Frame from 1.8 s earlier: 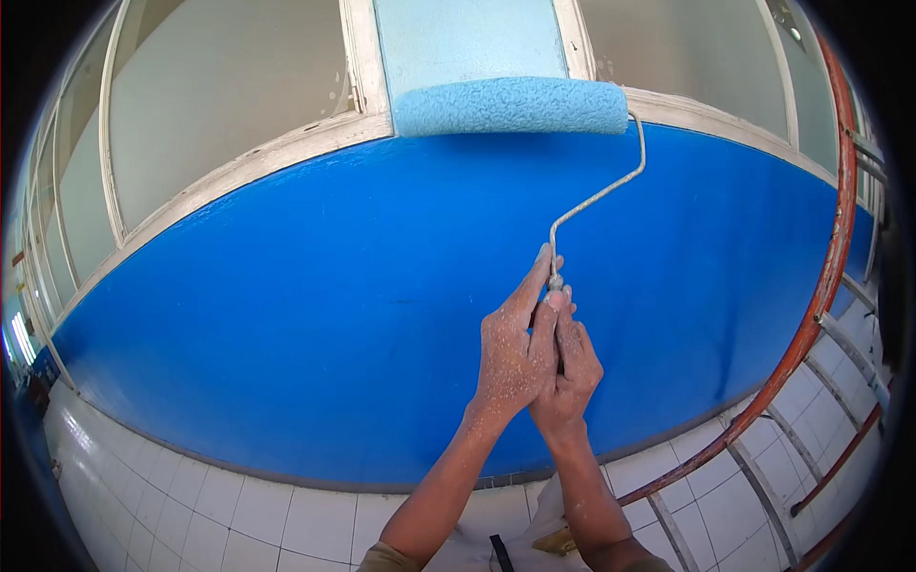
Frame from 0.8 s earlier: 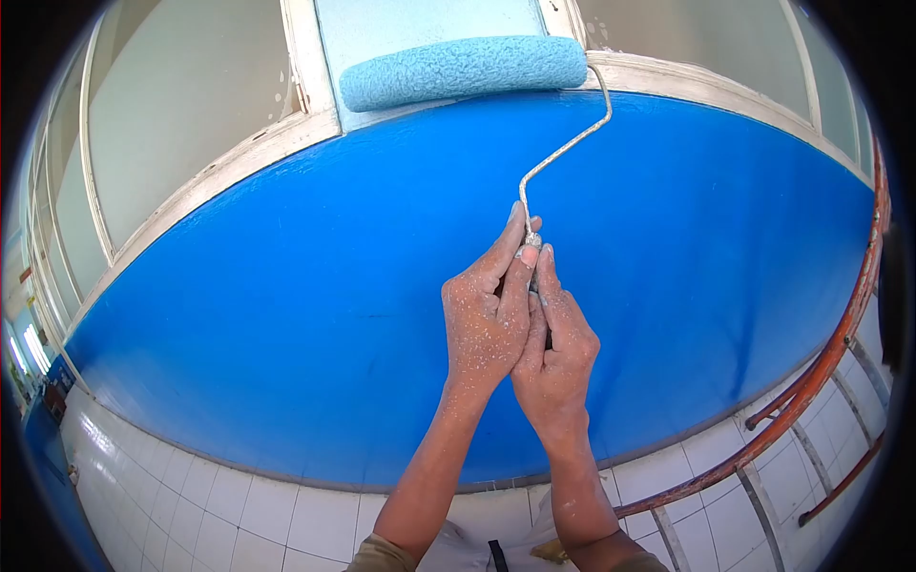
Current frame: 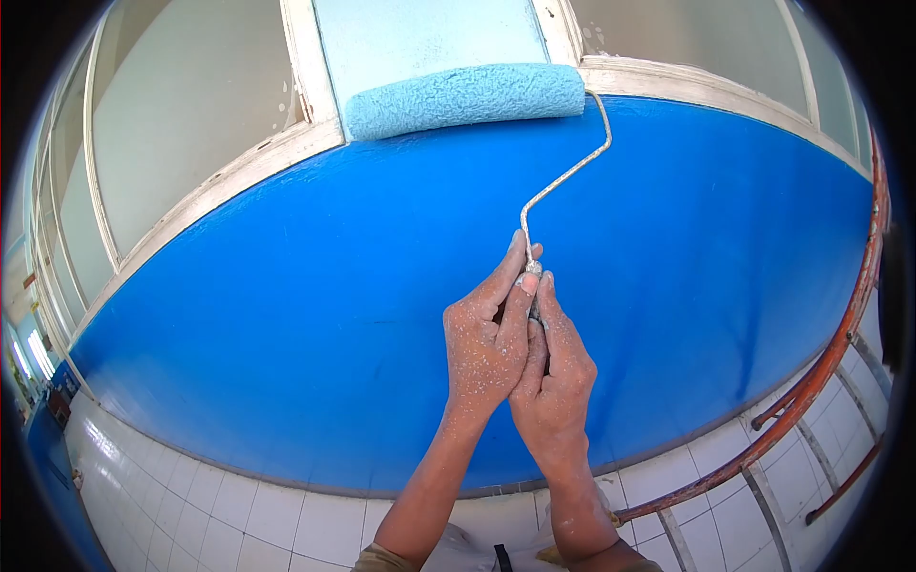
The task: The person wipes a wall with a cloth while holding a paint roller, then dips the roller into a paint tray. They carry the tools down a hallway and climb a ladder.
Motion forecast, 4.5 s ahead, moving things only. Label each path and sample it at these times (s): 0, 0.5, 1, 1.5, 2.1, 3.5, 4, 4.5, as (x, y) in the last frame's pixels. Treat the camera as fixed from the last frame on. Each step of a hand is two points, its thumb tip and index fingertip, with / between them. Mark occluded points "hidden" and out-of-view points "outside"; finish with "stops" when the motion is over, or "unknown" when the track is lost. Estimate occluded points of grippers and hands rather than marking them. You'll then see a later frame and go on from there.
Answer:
light blue paint roller: (467, 99) (459, 78) (445, 166) (389, 418) (377, 467) (369, 428) hidden hidden
crumpled yellow-brown cloth: (550, 555) (550, 555) (550, 555) (550, 555) (575, 543) hidden hidden hidden
left hand: (530, 269)/(517, 233) (528, 257)/(514, 223) (513, 337)/(513, 285) (445, 486)/(448, 487) (424, 522)/(427, 523) unknown
right hand: (533, 319)/(554, 268) (529, 309)/(549, 256) (517, 427)/(532, 388) (476, 552)/(480, 526) (584, 537)/(586, 521) unknown

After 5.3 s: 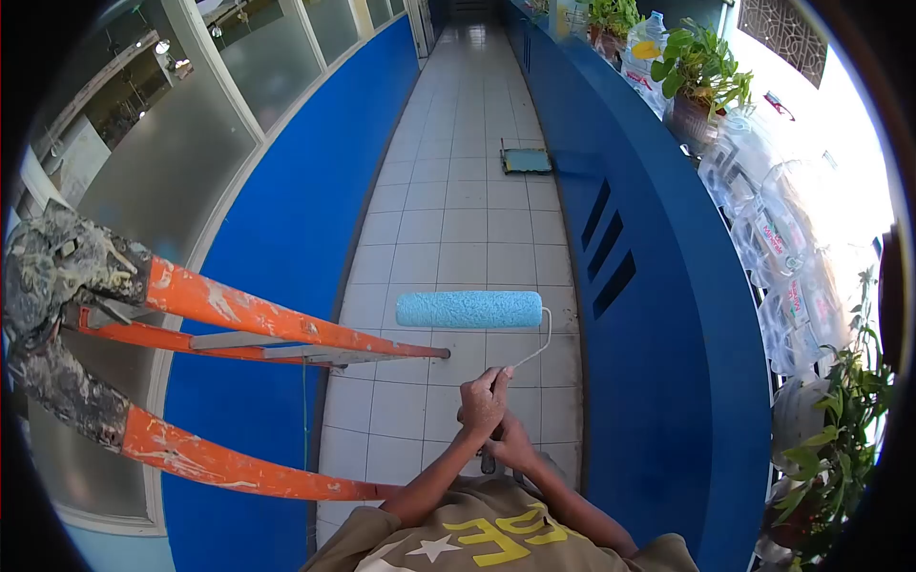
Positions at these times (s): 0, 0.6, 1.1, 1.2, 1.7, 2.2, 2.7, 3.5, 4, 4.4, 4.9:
light blue paint roller: (469, 309) (489, 147) (497, 122) (496, 120) (452, 113) (496, 96) (515, 93) (524, 129) (529, 148) stops
crumpled yellow-brown cloth: hidden hidden (494, 145) (491, 142) (471, 129) (502, 105) (504, 111) (506, 118) (510, 135) stops
left hand: (509, 370)/(508, 370) (523, 164)/(522, 173) (519, 133)/(518, 139) (516, 129)/(516, 135) (483, 117)/(483, 123) (515, 103)/(516, 109) (524, 101)/(522, 106) (472, 103)/(469, 107) (487, 118)/(486, 122) (505, 131)/(504, 136) (495, 135)/(492, 141)
right hand: (474, 439)/(477, 414) (503, 221)/(505, 222) (501, 165)/(499, 164) (499, 162)/(496, 163) (480, 151)/(477, 151) (505, 121)/(505, 127) (508, 100)/(513, 106) (510, 128)/(508, 132) (513, 146)/(511, 149) stops

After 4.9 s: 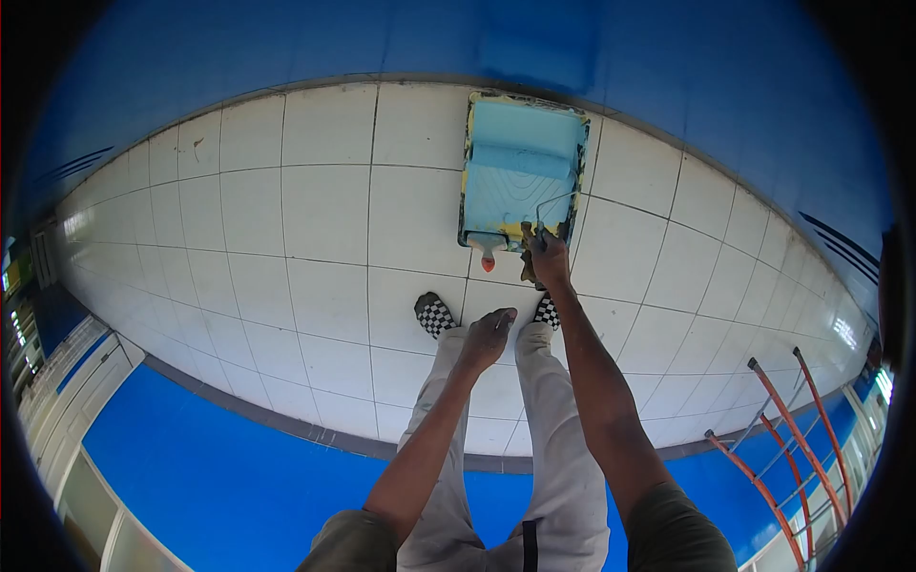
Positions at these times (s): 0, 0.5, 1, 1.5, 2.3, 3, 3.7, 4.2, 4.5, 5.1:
light blue paint roller: (521, 162) (520, 172) (516, 199) (520, 164) (521, 162) (521, 169) (520, 186) (528, 186) (571, 217) (773, 560)
crumpled yellow-brown cloth: (530, 256) (528, 253) (527, 274) (529, 239) (529, 240) (533, 246) (532, 260) (530, 258) (551, 359) outside
left hand: (510, 314)/(510, 311) (539, 268)/(538, 268) (545, 279)/(544, 300) (550, 249)/(552, 271) (543, 258)/(551, 266) (557, 260)/(558, 275) (563, 277)/(557, 288) (558, 289)/(551, 288) (537, 355)/(543, 358) outside
right hand: (532, 237)/(537, 240) (530, 246)/(534, 250) (534, 266)/(537, 275) (538, 229)/(540, 238) (538, 227)/(541, 233) (536, 230)/(541, 241) (538, 248)/(541, 255) (539, 247)/(540, 253) (563, 356)/(564, 352) outside

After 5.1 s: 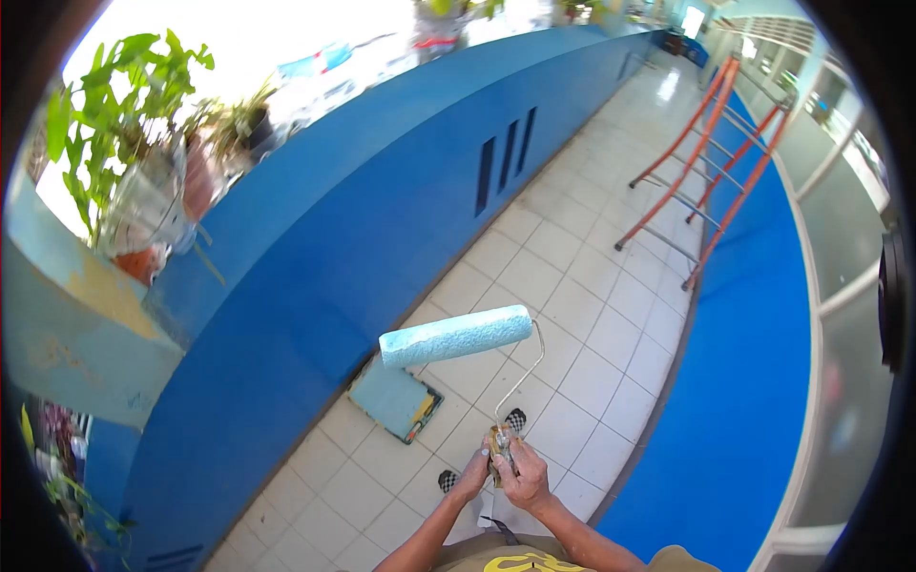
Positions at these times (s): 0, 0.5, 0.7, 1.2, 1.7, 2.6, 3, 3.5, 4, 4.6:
light blue paint roller: (457, 336) (712, 290) (753, 272) (768, 226) (773, 181) (775, 172) (777, 177) (783, 170) (781, 162) (785, 152)
crumpled yellow-brown cloth: (498, 448) (672, 398) (712, 359) (739, 281) (746, 210) (763, 187) (763, 186) (772, 181) (771, 172) (778, 164)
orange folding stepladder: (704, 174) (704, 174) (704, 174) (704, 174) (704, 174) (704, 174) (694, 148) (690, 147) (695, 153) (704, 150)
left hand: (480, 439)/(501, 439) (666, 399)/(663, 403) (710, 364)/(703, 367) (723, 281)/(722, 301) (714, 220)/(704, 229) (728, 188)/(729, 175) (726, 188)/(722, 182) (723, 185)/(722, 183) (724, 187)/(723, 186) (728, 191)/(726, 190)
right hand: (500, 458)/(509, 433) (676, 407)/(682, 395) (719, 365)/(712, 364) (744, 286)/(744, 286) (749, 212)/(754, 212) (762, 190)/(769, 192) (763, 188)/(769, 191) (772, 183)/(778, 184) (771, 173)/(776, 176) (779, 166)/(783, 168)

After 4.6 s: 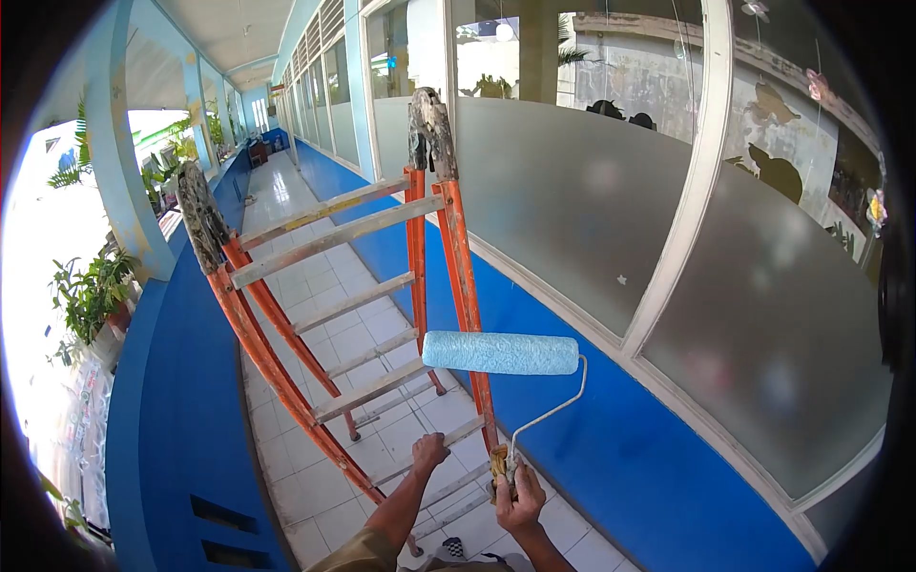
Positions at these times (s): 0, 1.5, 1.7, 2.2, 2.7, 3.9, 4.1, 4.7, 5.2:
light blue paint roller: (501, 353) (465, 321) (469, 325) (474, 319) (476, 290) (497, 218) (517, 228) (504, 244) (516, 259)
crumpled yellow-brown cloth: (499, 468) (460, 437) (461, 446) (460, 437) (460, 420) (480, 350) (499, 359) (496, 376) (511, 398)
orange folding stepladder: (372, 343) (377, 338) (375, 332) (374, 333) (346, 332) (360, 327) (367, 321) (375, 337) (376, 349)
left hand: (446, 450)/(443, 443) (458, 461)/(450, 453) (460, 458)/(451, 451) (463, 455)/(452, 452) (410, 484)/(425, 469) (274, 301)/(275, 306) (279, 300)/(277, 308) (283, 295)/(262, 297) (327, 421)/(353, 419)
right hand: (503, 477)/(518, 456) (466, 450)/(476, 422) (470, 458)/(482, 429) (465, 451)/(483, 421) (464, 431)/(479, 405) (489, 354)/(498, 333) (507, 364)/(518, 343) (500, 378)/(509, 356) (519, 399)/(528, 376)

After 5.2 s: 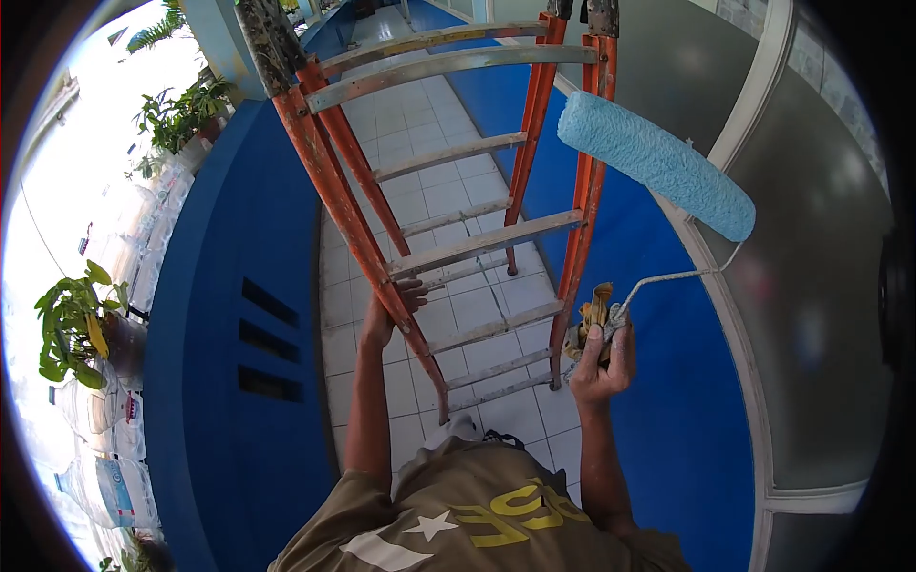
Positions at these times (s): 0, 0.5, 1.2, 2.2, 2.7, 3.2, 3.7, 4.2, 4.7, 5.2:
light blue paint roller: (657, 163) (629, 145) (582, 109) (588, 144) (564, 141) (545, 154) (576, 141) (579, 110) (462, 28) outside
crumpled yellow-brown cloth: (591, 323) (557, 309) (464, 241) (438, 238) (421, 240) (404, 251) (419, 242) (443, 274) (421, 301) (480, 211)
orange folding stepladder: (461, 207) (458, 198) (486, 199) (536, 212) (526, 195) (534, 186) (474, 163) stops
left hand: (382, 274)/(413, 277) (384, 260)/(383, 250) (396, 205)/(404, 210) (449, 229)/(442, 233) (444, 205)/(432, 210) (445, 199)/(437, 205) (368, 157)/(374, 168) (407, 269)/(453, 248) (459, 192)/(469, 212) (456, 105)/(427, 147)
right hand: (598, 329)/(619, 306) (555, 309)/(586, 282) (468, 234)/(503, 225) (438, 233)/(472, 243) (421, 234)/(453, 244) (402, 249)/(432, 256) (421, 243)/(455, 247) (442, 274)/(489, 259) (396, 270)/(433, 241) (477, 215)/(521, 166)

